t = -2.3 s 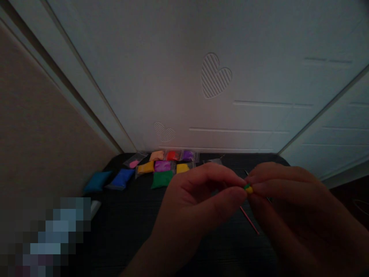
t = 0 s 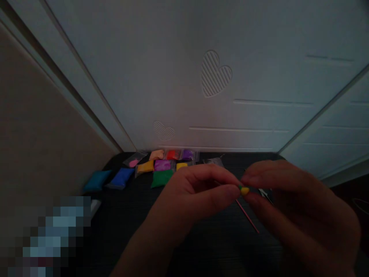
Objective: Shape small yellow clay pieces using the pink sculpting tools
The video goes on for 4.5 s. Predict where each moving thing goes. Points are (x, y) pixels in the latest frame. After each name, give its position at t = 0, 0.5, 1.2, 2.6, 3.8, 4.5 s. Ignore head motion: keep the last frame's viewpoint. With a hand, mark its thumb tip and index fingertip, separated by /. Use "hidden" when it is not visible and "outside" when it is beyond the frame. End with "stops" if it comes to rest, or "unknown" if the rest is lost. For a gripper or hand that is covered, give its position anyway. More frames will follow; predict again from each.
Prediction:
small yellow clay piece with green tip: (244, 190) (246, 188) (249, 189) (251, 191) (208, 188) (202, 204)
left hand: (237, 193)/(239, 189) (238, 192)/(239, 185) (243, 191)/(246, 185) (238, 193)/(250, 189) (181, 169)/(173, 168) (192, 203)/(196, 201)
right hand: (252, 201)/(250, 192) (250, 204)/(248, 188) (249, 204)/(250, 186) (249, 202)/(251, 187) (213, 197)/(207, 188) (205, 207)/(202, 202)

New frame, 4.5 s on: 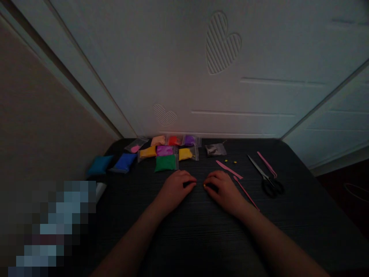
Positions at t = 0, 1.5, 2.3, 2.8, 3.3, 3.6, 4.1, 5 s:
left hand: (195, 185)/(199, 183) (191, 177)/(189, 179) (192, 176)/(191, 168) (203, 187)/(202, 174) (202, 187)/(204, 174) (190, 174)/(190, 169) (185, 172)/(186, 168) (185, 171)/(187, 170)
right hand: (207, 189)/(204, 184) (225, 175)/(221, 169) (223, 176)/(218, 171) (207, 194)/(203, 187) (209, 192)/(203, 188) (218, 181)/(216, 179) (236, 164)/(237, 157) (243, 159)/(243, 160)

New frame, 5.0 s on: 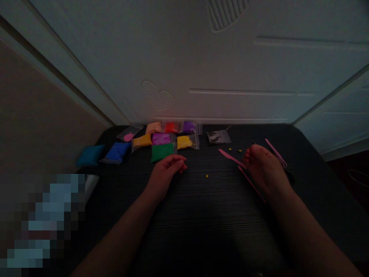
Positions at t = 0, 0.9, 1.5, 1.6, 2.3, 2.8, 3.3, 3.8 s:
left hand: (183, 162)/(185, 160) (188, 166)/(185, 165) stops
right hand: (252, 148)/(251, 149) (257, 145)/(253, 152) (219, 179)/(219, 178) (210, 192)/(210, 189) (213, 196)/(210, 183) (218, 201)/(204, 196) (217, 200)/(204, 197) (216, 199)/(204, 193)

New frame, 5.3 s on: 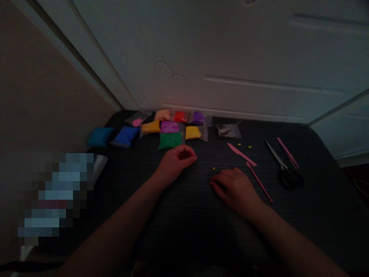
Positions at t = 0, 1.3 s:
right hand: (214, 184)/(212, 183) (212, 192)/(205, 183)

